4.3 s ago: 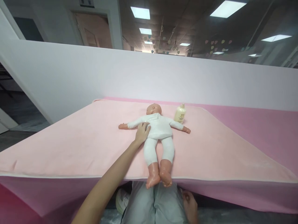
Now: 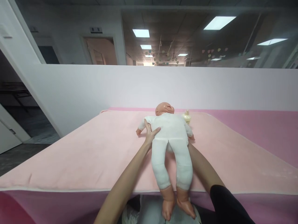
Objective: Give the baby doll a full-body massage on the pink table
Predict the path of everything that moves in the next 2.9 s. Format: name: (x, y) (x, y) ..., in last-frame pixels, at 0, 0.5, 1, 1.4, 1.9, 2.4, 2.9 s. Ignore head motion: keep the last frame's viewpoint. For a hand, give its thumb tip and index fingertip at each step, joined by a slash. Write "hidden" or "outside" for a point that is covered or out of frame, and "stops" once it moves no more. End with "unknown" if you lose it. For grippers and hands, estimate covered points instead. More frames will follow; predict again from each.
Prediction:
baby doll in white clothes: (169, 136) (170, 139) (171, 141) (174, 142) (172, 145) stops
left hand: (161, 126)/(144, 119) (165, 132)/(149, 124) (165, 135)/(153, 125) (165, 136)/(163, 134) (162, 136)/(160, 139) (166, 117)/(163, 114) (163, 118)/(163, 114)

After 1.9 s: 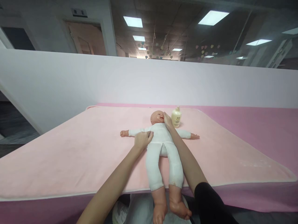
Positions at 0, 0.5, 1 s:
left hand: (152, 133)/(151, 135) (157, 113)/(154, 110) (154, 113)/(154, 110)

